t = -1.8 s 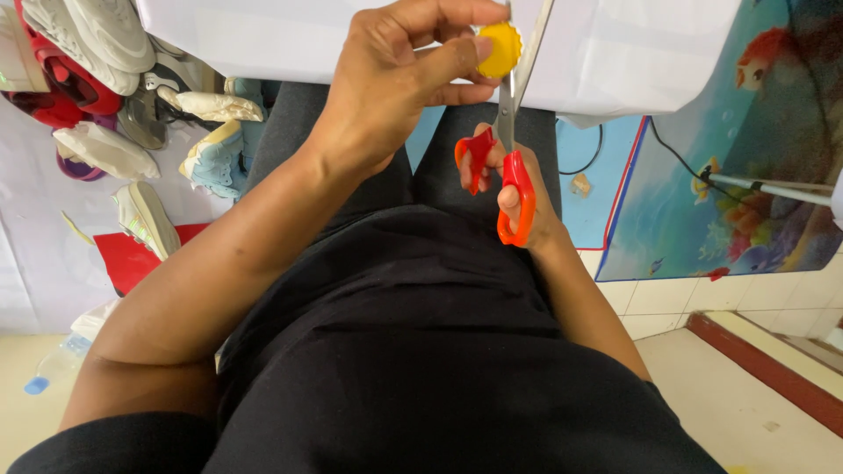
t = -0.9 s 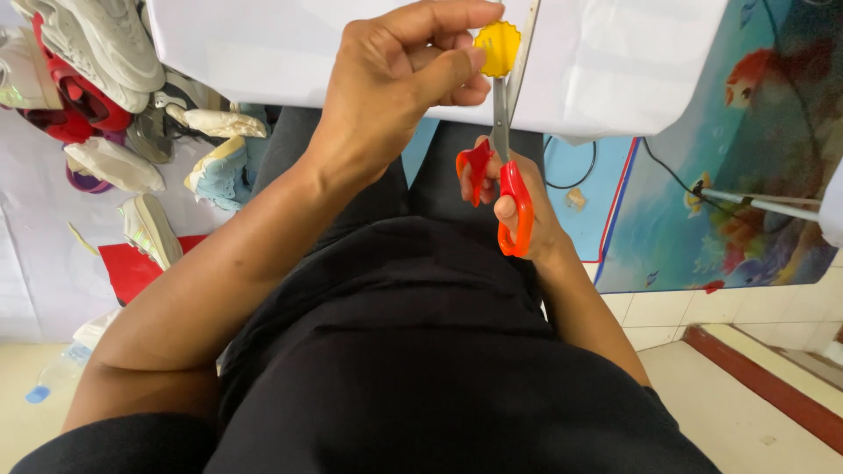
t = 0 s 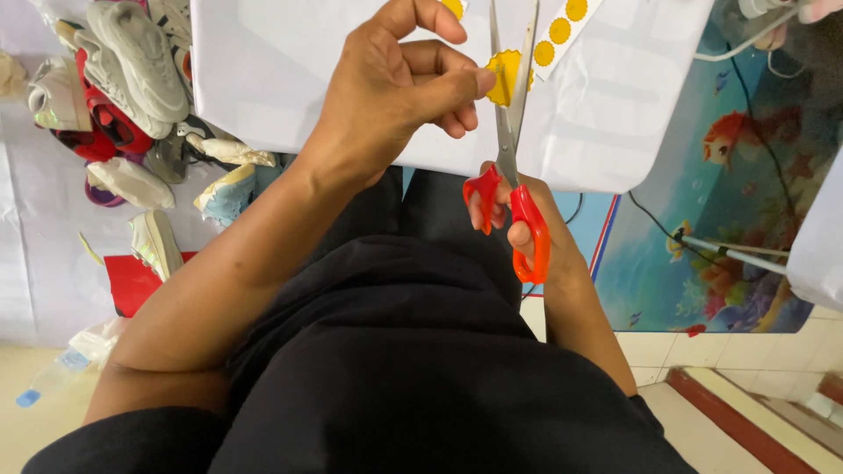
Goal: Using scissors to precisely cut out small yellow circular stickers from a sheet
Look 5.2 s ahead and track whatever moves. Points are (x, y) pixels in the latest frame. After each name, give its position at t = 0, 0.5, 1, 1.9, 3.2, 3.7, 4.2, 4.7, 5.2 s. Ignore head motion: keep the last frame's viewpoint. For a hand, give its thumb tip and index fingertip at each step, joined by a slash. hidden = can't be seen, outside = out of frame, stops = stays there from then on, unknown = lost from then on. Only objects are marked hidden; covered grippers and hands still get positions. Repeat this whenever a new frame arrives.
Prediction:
red-handled scissors: (508, 154) (501, 149) (498, 141) (496, 143) (490, 139) (509, 127) (637, 101) (637, 92) (616, 77)
yellow scalloped round sticker: (508, 78) (500, 67) (493, 57) (492, 62) (486, 62) (454, 12) (496, 105) (494, 118) (494, 134)
left hand: (491, 81)/(456, 45) (483, 68)/(481, 44) (482, 53)/(479, 38) (481, 61)/(475, 44) (474, 62)/(468, 44) (434, 17)/(425, 20) (487, 112)/(475, 102) (485, 130)/(478, 115) (482, 138)/(480, 124)
right hand: (521, 227)/(481, 230) (511, 223)/(487, 227) (508, 215)/(491, 216) (505, 219)/(496, 220) (494, 211)/(492, 219) (512, 195)/(476, 202) (510, 144)/(512, 149) (513, 138)/(514, 143) (509, 158)/(519, 155)

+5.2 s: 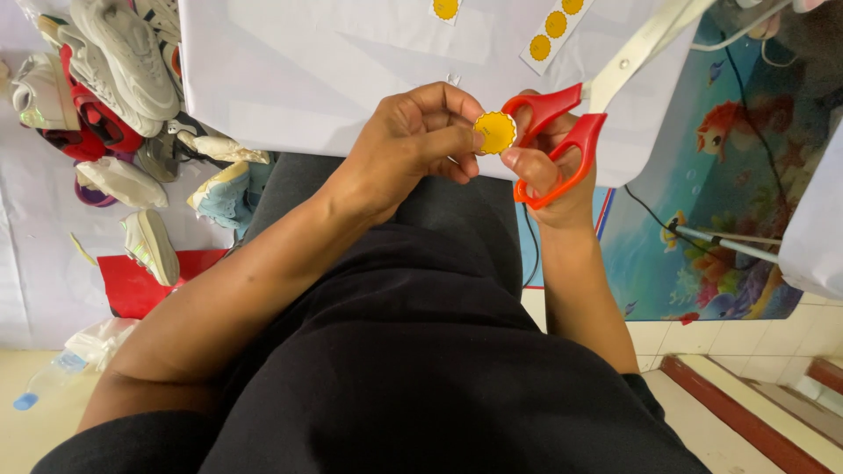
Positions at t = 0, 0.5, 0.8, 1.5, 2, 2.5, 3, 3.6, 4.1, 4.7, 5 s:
red-handled scissors: (616, 74) (535, 69) (537, 68) (495, 134) (492, 139) (490, 138) stops
yellow scalloped round sticker: (494, 133) (454, 80) (455, 82) (468, 70) (472, 74) (471, 74) stops
left hand: (482, 137)/(480, 122) (447, 89)/(437, 77) (443, 89)/(441, 74) (443, 82)/(469, 41) (444, 93)/(472, 46) (446, 91)/(469, 46) (447, 90)/(468, 46) (444, 91)/(465, 48) stops
right hand: (509, 156)/(519, 153) (476, 124)/(488, 126) (486, 127)/(488, 125) (475, 211)/(463, 196) (476, 218)/(462, 201) (476, 218)/(462, 208) (475, 217)/(460, 206) (480, 220)/(457, 206) (484, 216)/(458, 208) stops

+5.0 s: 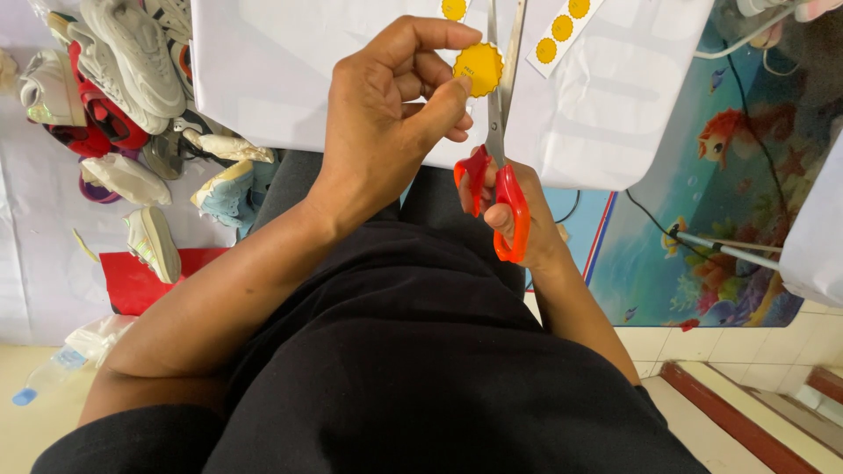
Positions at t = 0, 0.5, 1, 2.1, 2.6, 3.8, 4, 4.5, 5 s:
red-handled scissors: (495, 133) (493, 133) (501, 135) (495, 140) (489, 142) (481, 145) (480, 144) (495, 137) (620, 107)
yellow scalloped round sticker: (478, 70) (475, 71) (482, 83) (473, 74) (475, 72) (474, 76) (473, 76) (457, 47) (497, 117)
left hand: (458, 84)/(474, 44) (454, 86)/(471, 48) (476, 101)/(475, 66) (447, 74)/(472, 48) (458, 56)/(469, 51) (460, 58)/(470, 57) (457, 60)/(471, 56) (435, 37)/(444, 9) (480, 109)/(490, 101)
right hand: (496, 211)/(466, 208) (484, 202)/(466, 201) (494, 206)/(465, 190) (510, 216)/(471, 212) (498, 217)/(468, 211) (490, 218)/(477, 217) (486, 215)/(482, 215) (478, 202)/(468, 207) (500, 146)/(510, 129)

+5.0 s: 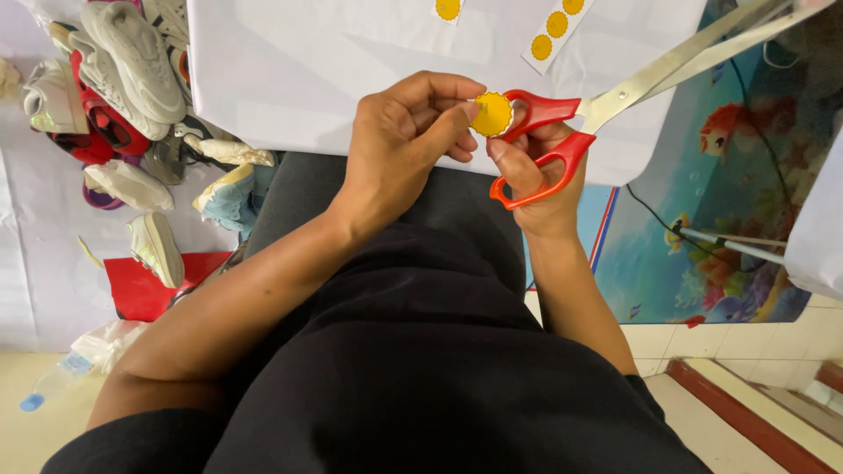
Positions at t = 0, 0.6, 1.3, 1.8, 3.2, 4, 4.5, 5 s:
red-handled scissors: (614, 101) (614, 101) (600, 85) (568, 76) (478, 137) (477, 140) (481, 138) (475, 141)
yellow scalloped round sticker: (490, 115) (493, 125) (493, 130) (423, 46) (450, 60) (449, 77) stops
left hand: (473, 107)/(483, 98) (475, 117)/(485, 112) (477, 119)/(485, 115) (402, 40)/(408, 32) (432, 62)/(440, 39) (443, 76)/(449, 71) (444, 94)/(450, 62) (449, 91)/(449, 53)
right hand: (495, 143)/(505, 126) (497, 151)/(504, 139) (498, 156)/(499, 135) (494, 136)/(510, 150) (454, 196)/(460, 198) stops

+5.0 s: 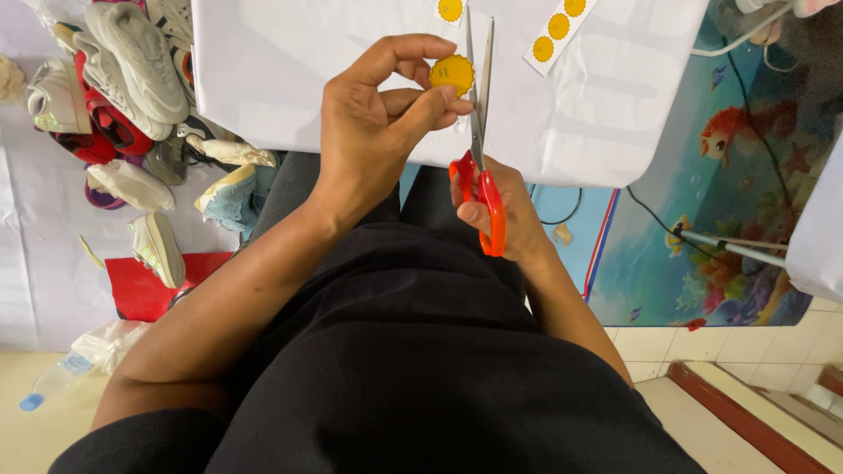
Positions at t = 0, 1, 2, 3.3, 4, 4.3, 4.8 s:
yellow scalloped round sticker: (452, 76) (457, 78) (458, 81) (453, 83) (459, 60) (469, 69) (471, 73)
left hand: (451, 92)/(451, 55) (456, 99)/(453, 58) (464, 99)/(455, 64) (460, 98)/(447, 67) (450, 75)/(445, 42) (453, 74)/(471, 38) (449, 77)/(473, 40)
right hand: (456, 203)/(457, 203) (461, 207)/(456, 206) (462, 206)/(452, 208) (460, 199)/(451, 207) (500, 209)/(460, 217) (486, 212)/(459, 216) (483, 212)/(460, 220)

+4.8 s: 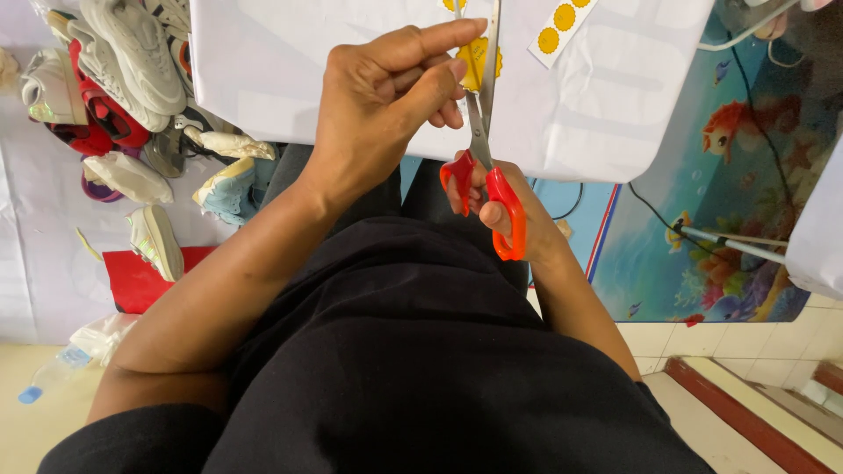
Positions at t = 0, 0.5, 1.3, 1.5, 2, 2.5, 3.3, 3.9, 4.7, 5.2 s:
red-handled scissors: (479, 140) (478, 141) (476, 143) (476, 141) (475, 139) (474, 138) (614, 101) (615, 107) (620, 91) (566, 56)
yellow scalloped round sticker: (478, 63) (478, 69) (477, 76) (477, 75) (477, 75) (475, 74) (493, 110) (494, 123) (496, 126) (434, 78)
left hand: (455, 67)/(480, 28) (456, 70)/(481, 34) (455, 71)/(489, 42) (454, 72)/(489, 39) (456, 69)/(490, 40) (455, 70)/(486, 40) (476, 122)/(481, 95) (485, 133)/(484, 107) (477, 132)/(484, 113) (421, 85)/(424, 75)
right hand: (489, 207)/(463, 214) (482, 207)/(479, 203) (473, 215)/(464, 208) (469, 217)/(465, 209) (461, 220)/(471, 208) (461, 221)/(474, 208) (501, 146)/(501, 144) (501, 147)/(510, 153) (508, 165)/(517, 164) (503, 118)/(506, 115)

